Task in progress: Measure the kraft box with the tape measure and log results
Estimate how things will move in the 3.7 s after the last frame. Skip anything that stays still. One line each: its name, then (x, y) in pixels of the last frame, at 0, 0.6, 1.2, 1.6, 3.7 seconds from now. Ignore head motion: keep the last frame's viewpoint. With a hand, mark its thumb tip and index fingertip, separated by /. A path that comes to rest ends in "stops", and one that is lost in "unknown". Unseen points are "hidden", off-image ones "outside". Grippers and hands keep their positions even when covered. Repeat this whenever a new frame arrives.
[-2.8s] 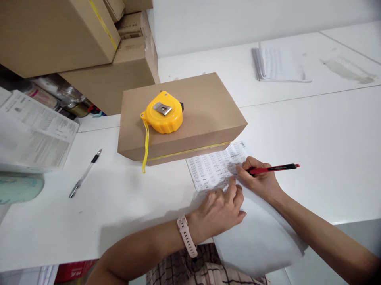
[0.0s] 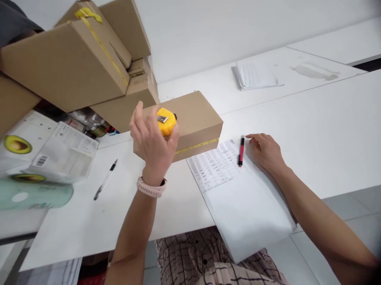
yellow tape measure: (166, 122) (217, 193) (112, 148) (114, 132) (145, 127)
left hand: (175, 127)/(162, 111) (234, 218)/(213, 170) (92, 156)/(97, 144) (93, 127)/(101, 131) (114, 124)/(121, 121)
right hand: (255, 143)/(245, 139) (250, 159)/(230, 162) (257, 90)/(261, 94) (201, 97)/(207, 99) (197, 101)/(196, 108)

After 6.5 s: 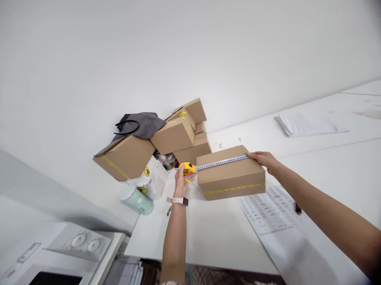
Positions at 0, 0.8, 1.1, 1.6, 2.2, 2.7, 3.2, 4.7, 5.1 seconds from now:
yellow tape measure: (188, 169) (235, 185) (244, 195) (242, 194) (197, 191) (240, 207) (256, 220) (267, 259) (217, 214)
red and black pen: (298, 207) (298, 207) (298, 207) (298, 207) (298, 207) (298, 207) (298, 207) (298, 207) (304, 202)
left hand: (185, 164)/(186, 164) (228, 176)/(239, 179) (240, 186)/(247, 188) (240, 186)/(246, 188) (199, 189)/(195, 181) (246, 211)/(237, 194) (263, 226)/(251, 207) (280, 278)/(255, 228) (220, 217)/(214, 202)
right hand: (245, 153)/(248, 156) (221, 146)/(223, 151) (220, 149)/(224, 154) (220, 146)/(223, 152) (254, 161)/(251, 156) (242, 146)/(234, 144) (240, 150)/(227, 148) (285, 220)/(280, 217) (296, 193)/(294, 186)

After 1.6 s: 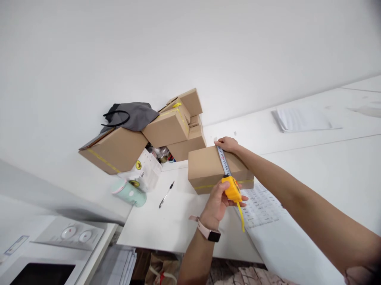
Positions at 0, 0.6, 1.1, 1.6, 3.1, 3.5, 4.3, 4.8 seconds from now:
yellow tape measure: (232, 189) (188, 186) (228, 204) (242, 215) (250, 250) (207, 207) (203, 205) (203, 205)
red and black pen: (283, 203) (283, 203) (283, 203) (283, 203) (283, 203) (290, 195) (353, 214) (294, 219)
left hand: (229, 184)/(236, 184) (189, 185)/(186, 177) (233, 209)/(226, 191) (249, 223)/(239, 203) (261, 268)/(241, 222) (209, 211)/(204, 196) outside/(271, 228) (274, 279)/(260, 230)
right hand: (213, 141)/(217, 147) (246, 158)/(243, 152) (235, 141)/(227, 140) (233, 146)/(220, 144) (271, 215)/(266, 212) (284, 188)/(283, 181) (336, 198)/(341, 204) (266, 205)/(269, 215)

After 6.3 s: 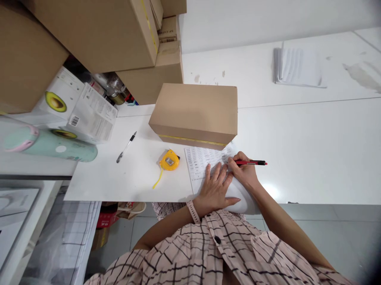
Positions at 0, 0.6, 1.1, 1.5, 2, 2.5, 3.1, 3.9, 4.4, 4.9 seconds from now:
yellow tape measure: (170, 161) (170, 161) (170, 161) (170, 161) (170, 161) (170, 161) (170, 161) (172, 160) (224, 199) (122, 107)
red and black pen: (249, 162) (251, 162) (250, 161) (250, 161) (252, 161) (250, 161) (259, 162) (239, 164) stops
right hand: (229, 159)/(234, 165) (230, 158)/(236, 164) (230, 158)/(236, 164) (230, 159)/(237, 164) (231, 158)/(237, 164) (230, 158)/(237, 164) (237, 154)/(242, 159) (267, 164)/(258, 150) (247, 190)/(229, 189) (273, 113)/(272, 112)

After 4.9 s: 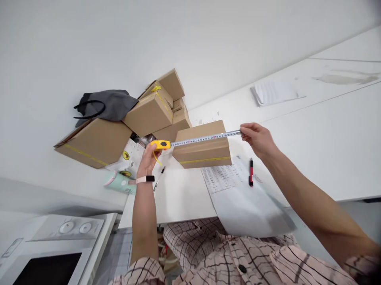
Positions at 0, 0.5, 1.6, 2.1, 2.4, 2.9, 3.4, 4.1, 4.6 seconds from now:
yellow tape measure: (160, 146) (172, 143) (162, 164) (166, 167) (219, 194) (231, 165) (229, 165) (189, 180) (184, 170)
kraft box with yellow tape: (202, 145) (202, 145) (202, 145) (202, 145) (202, 145) (202, 145) (202, 145) (212, 147) (213, 145)
right hand: (239, 128)/(242, 127) (224, 128)/(226, 130) (227, 128)/(231, 131) (229, 122)/(232, 125) (204, 132)/(206, 134) (198, 128)/(202, 131) (200, 131)/(204, 130) (241, 125)/(236, 125) (221, 120)/(218, 122)

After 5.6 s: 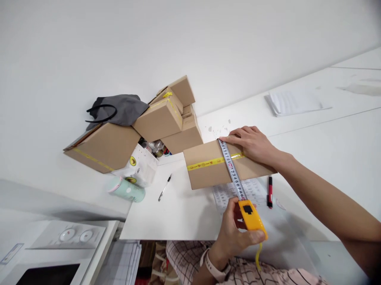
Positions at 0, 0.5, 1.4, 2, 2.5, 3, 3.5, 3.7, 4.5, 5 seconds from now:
yellow tape measure: (252, 219) (238, 230) (199, 200) (253, 241) (204, 152) stops
kraft box with yellow tape: (227, 163) (228, 165) (219, 159) stops
red and black pen: (270, 192) (270, 192) (270, 192) (270, 192) (271, 190) (296, 198) (289, 188) (284, 190) (279, 188) (281, 188)
left hand: (267, 238)/(247, 205) (251, 251)/(228, 206) (211, 208)/(194, 189) (266, 269)/(245, 219) (211, 161)/(201, 146) (238, 188)/(237, 177) (299, 248)/(267, 200) (299, 250)/(267, 201) (298, 246)/(267, 200) (298, 246)/(267, 200)
right hand: (237, 141)/(220, 140) (239, 142)/(227, 134) (255, 165)/(252, 156) (270, 215)/(263, 205) (262, 188)/(268, 184) (286, 193)/(288, 188) (260, 186)/(264, 191) (258, 186)/(266, 191) (258, 187)/(268, 193) (258, 187)/(269, 193)

